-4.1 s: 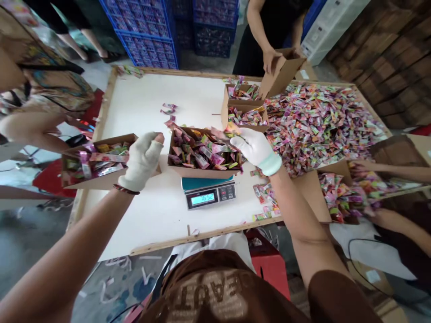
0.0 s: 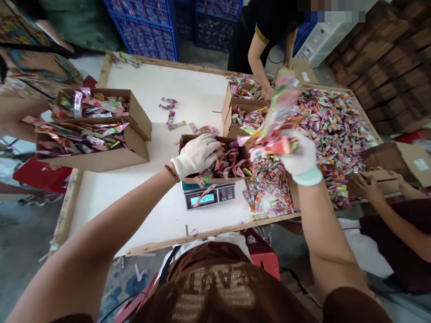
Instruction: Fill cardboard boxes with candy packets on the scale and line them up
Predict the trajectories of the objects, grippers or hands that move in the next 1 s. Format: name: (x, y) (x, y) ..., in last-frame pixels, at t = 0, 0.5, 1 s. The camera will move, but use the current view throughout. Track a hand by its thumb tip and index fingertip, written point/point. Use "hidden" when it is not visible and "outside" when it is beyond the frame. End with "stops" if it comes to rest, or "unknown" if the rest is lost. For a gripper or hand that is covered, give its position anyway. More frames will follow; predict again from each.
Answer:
left hand: (219, 144)/(218, 136) (157, 172)/(163, 170) (208, 228)/(206, 223)
right hand: (269, 149)/(269, 139) (281, 165)/(298, 136) (234, 160)/(233, 135)

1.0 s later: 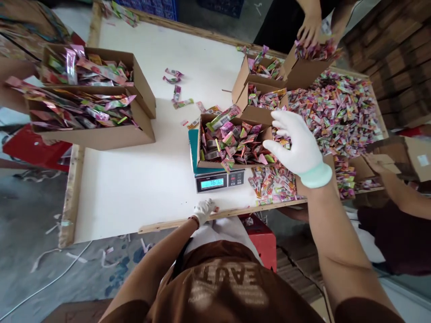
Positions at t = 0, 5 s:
cardboard box of candy packets: (234, 143) (87, 113)
left hand: (218, 210)/(216, 205) (93, 110)/(122, 121)
right hand: (266, 143)/(269, 114) (284, 150)/(283, 132)

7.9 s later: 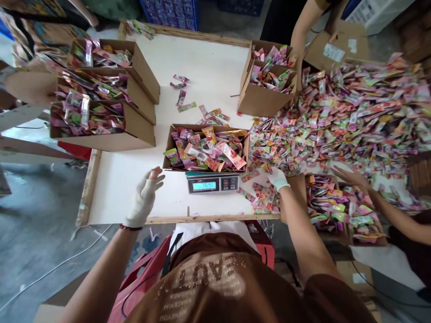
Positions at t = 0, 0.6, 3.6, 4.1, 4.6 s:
cardboard box of candy packets: (207, 149) (207, 149) hidden (94, 160) (90, 141)
cardboard box of candy packets: (320, 206) (320, 206) (302, 210) (256, 150) (195, 145)
left hand: (156, 174)/(163, 170) (204, 138)/(206, 135) unknown
right hand: (262, 169)/(268, 173) (209, 152)/(210, 143) (298, 208)/(305, 213) (261, 187)/(270, 196) (206, 169)/(210, 158)

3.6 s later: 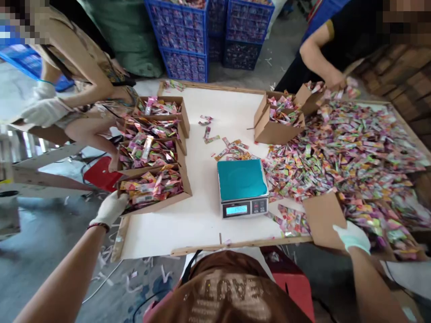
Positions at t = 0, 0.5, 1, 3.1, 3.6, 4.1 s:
cardboard box of candy packets: hidden (155, 186) (154, 170) (158, 170) stops
cardboard box of candy packets: (340, 223) (304, 170) (253, 169) (257, 173) (256, 170) (266, 168)
right hand: (333, 222)/(341, 227) (308, 201)/(317, 208) (256, 189)/(256, 180) (294, 166)/(289, 157) (282, 193)/(283, 190) unknown

